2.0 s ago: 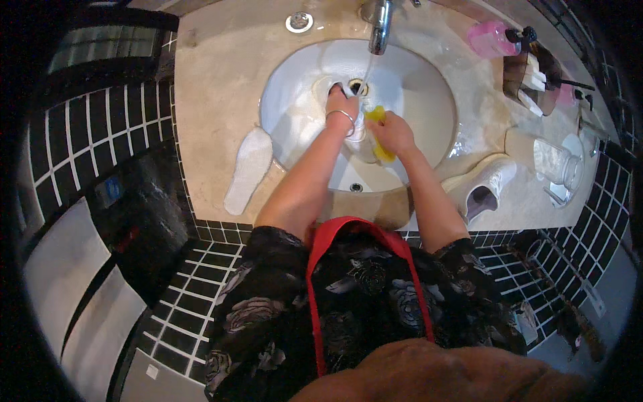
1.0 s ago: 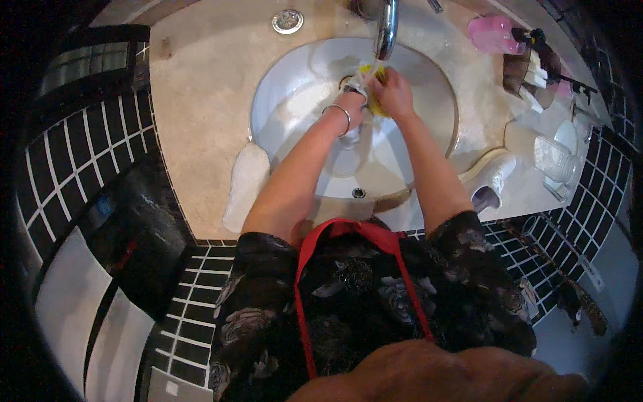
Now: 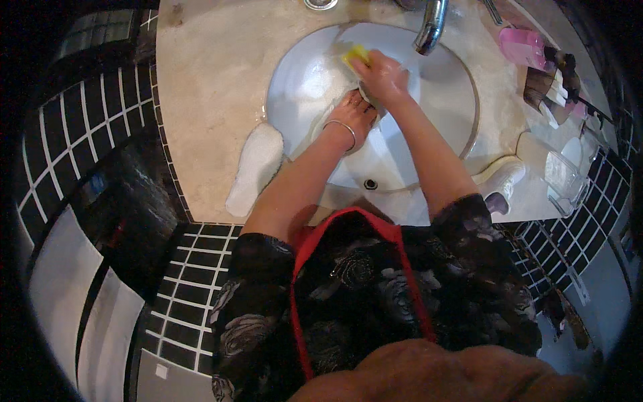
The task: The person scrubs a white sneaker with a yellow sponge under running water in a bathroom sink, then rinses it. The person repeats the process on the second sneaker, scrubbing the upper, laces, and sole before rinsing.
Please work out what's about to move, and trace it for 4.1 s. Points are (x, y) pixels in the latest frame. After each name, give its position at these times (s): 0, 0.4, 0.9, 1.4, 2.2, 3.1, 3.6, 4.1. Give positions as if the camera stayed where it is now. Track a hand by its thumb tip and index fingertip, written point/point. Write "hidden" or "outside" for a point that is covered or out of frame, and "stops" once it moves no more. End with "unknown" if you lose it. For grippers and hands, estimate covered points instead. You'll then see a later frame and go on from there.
white sneaker: (344, 113) (344, 117) (350, 113) (353, 110) (353, 109) (355, 109) (353, 110) (358, 104)
yellow scrub brush: (362, 66) (368, 72) (393, 105) (389, 107) (397, 111) (389, 83) (380, 72) (420, 107)
left hand: (369, 123)/(371, 113) (369, 122)/(370, 114) (373, 119)/(376, 110) (373, 117)/(376, 102) (373, 117)/(374, 107) (375, 112)/(377, 104) (374, 114)/(375, 105) (377, 111)/(376, 100)
right hand: (357, 73)/(375, 73) (361, 81)/(382, 76) (369, 89)/(388, 84) (367, 98)/(387, 94) (380, 92)/(401, 95) (371, 78)/(392, 79) (365, 73)/(387, 73) (406, 93)/(411, 99)

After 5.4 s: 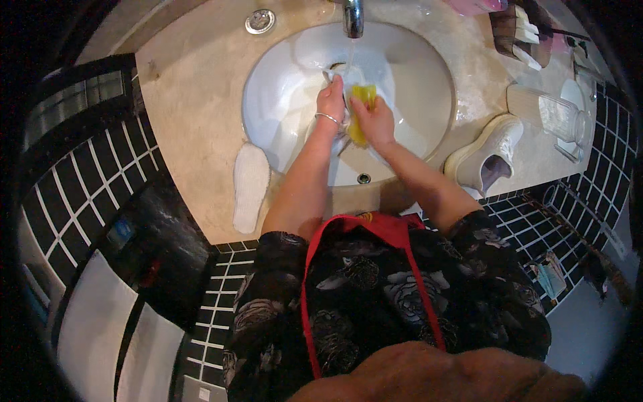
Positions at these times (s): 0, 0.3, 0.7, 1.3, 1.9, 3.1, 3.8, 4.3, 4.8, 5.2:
white sneaker: (347, 106) (342, 109) (342, 109) (336, 102) (318, 109) (333, 112) stops
yellow scrub brush: (361, 113) (353, 83) (349, 75) (359, 111) (372, 73) (376, 76) (388, 79) (366, 76) (365, 65) (372, 64)
left hand: (337, 75)/(344, 87) (333, 75)/(346, 91) (324, 73)/(345, 87) (334, 77)/(338, 78) (355, 96)/(349, 94) (364, 116)/(367, 108) (362, 113)/(363, 107) stops
right hand: (350, 90)/(364, 96) (340, 82)/(359, 87) (336, 77)/(353, 82) (361, 81)/(360, 92) (360, 67)/(370, 70) (345, 83)/(368, 77) (376, 78)/(395, 82) (342, 85)/(363, 79) (335, 78)/(354, 74) (332, 80)/(335, 81)

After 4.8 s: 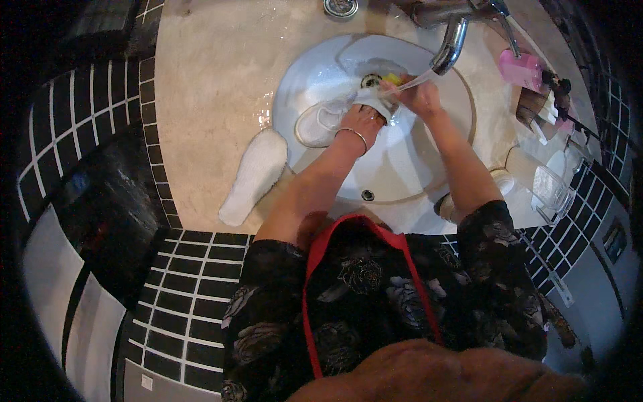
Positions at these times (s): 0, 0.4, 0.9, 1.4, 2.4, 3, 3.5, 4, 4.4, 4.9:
white sneaker: (345, 115) (345, 114) (345, 114) (339, 117) (346, 110) (359, 110) (354, 107) (357, 122) stops
yellow scrub brush: (399, 85) (408, 88) (398, 83) (347, 112) (408, 104) (405, 79) (409, 74) (395, 75) (386, 66) (393, 81)
left hand: (372, 128)/(376, 123) (377, 126)/(376, 123) (375, 127)/(378, 123) (373, 120)/(376, 113) (380, 108)/(376, 110) (374, 76)/(366, 92) (348, 54)/(363, 64) (347, 64)/(364, 73) (344, 61)/(356, 69) (349, 65)/(362, 76)
right hand: (367, 87)/(383, 88) (365, 88)/(364, 89) (364, 89)/(378, 87) (357, 115)/(369, 103) (412, 85)/(410, 90) (393, 81)/(412, 78) (395, 70)/(410, 64) (382, 83)/(400, 72) (373, 85)/(389, 72) (379, 89)/(397, 74)

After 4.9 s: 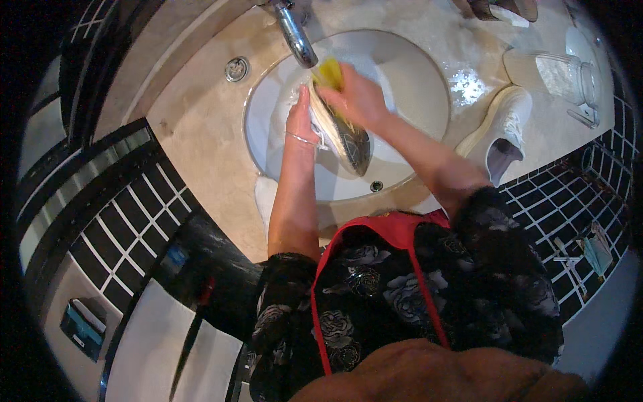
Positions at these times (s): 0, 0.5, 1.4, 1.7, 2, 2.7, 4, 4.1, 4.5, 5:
white sneaker: (340, 127) (326, 121) (327, 109) (334, 114) (316, 102) (328, 140) (332, 107) (336, 107) (334, 118) (337, 122)
yellow scrub brush: (333, 80) (351, 118) (351, 141) (332, 97) (389, 131) (354, 131) (361, 152) (347, 116) (332, 112) (326, 98)
left hand: (302, 88)/(323, 87) (289, 93)/(316, 83) (292, 84)/(318, 77) (291, 84)/(313, 75) (260, 100)/(282, 77) (328, 146)/(332, 139) (333, 103)/(332, 101) (334, 103)/(334, 101) (319, 123)/(322, 119) (317, 128)/(318, 128)
right hand: (322, 97)/(335, 70) (338, 112)/(350, 90) (337, 139)/(346, 110) (329, 111)/(341, 81) (377, 136)/(385, 120) (346, 131)/(347, 115) (354, 149)/(360, 126) (344, 123)/(354, 103) (324, 117)/(332, 101) (323, 114)/(330, 94)

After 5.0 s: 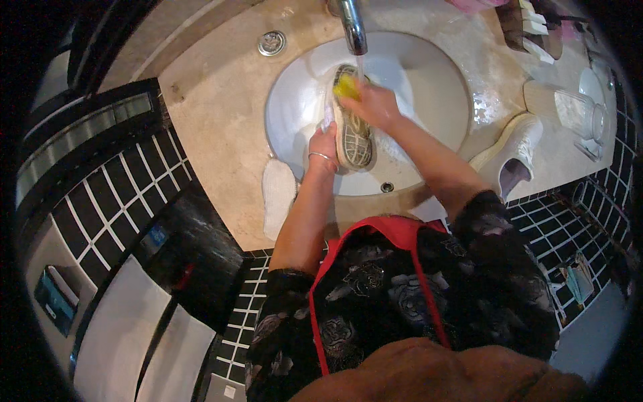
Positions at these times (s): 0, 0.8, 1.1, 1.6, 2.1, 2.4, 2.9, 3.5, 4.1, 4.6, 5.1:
white sneaker: (352, 119) (350, 114) (364, 105) (357, 93) (343, 106) (349, 107) (346, 99) (342, 99) (338, 100) (342, 105) (346, 104)
yellow scrub brush: (351, 92) (388, 139) (433, 150) (406, 93) (366, 92) (405, 95) (381, 84) stops
clear ribbed jar of white powder: (564, 107) (564, 107) (564, 107) (564, 107) (564, 107) (564, 107) (564, 107) (565, 111) (554, 115) (571, 98) (569, 91)
left hand: (332, 121)/(331, 122) (341, 113)/(342, 110) (360, 104)/(363, 104) (371, 85)/(373, 88) (360, 107)/(365, 116) (351, 100)/(360, 114) (347, 89)/(357, 88) (340, 92)/(345, 89) (333, 93)/(339, 89) (336, 96)/(345, 92) (338, 94)/(347, 94)
right hand: (343, 108)/(353, 89) (378, 124)/(386, 117) (425, 140)/(429, 122) (393, 98)/(409, 77) (362, 99)/(380, 85) (399, 99)/(407, 88) (589, 147)/(595, 132) (572, 143)/(569, 115) (545, 164)/(549, 140) (594, 132)/(584, 104) (608, 150)/(610, 109)

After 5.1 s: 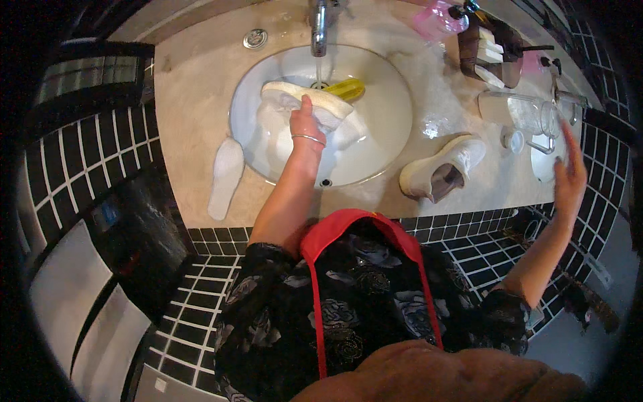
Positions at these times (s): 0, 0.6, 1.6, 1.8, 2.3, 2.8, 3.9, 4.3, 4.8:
white sneaker: (307, 105) (294, 112) (303, 120) (307, 119) (304, 116) (303, 116) (302, 117) (303, 119) (302, 123)
yellow scrub brush: (342, 91) (342, 91) (348, 97) (364, 110) (339, 143) (341, 144) (333, 138) (309, 93) (297, 82)
left hand: (302, 94)/(311, 97) (304, 107)/(310, 116) (300, 121)/(310, 124) (311, 123)/(316, 128) (311, 120)/(313, 137) (311, 120)/(314, 133) (303, 122)/(312, 132) (303, 121)/(312, 127) (309, 126)/(314, 135)
right hand: (552, 158)/(555, 120) (331, 134)/(315, 114) (355, 104)/(354, 95) (361, 113)/(371, 109) (320, 137)/(336, 118) (321, 136)/(337, 122) (319, 139)/(332, 121) (304, 110)/(320, 97) (294, 94)/(307, 82)

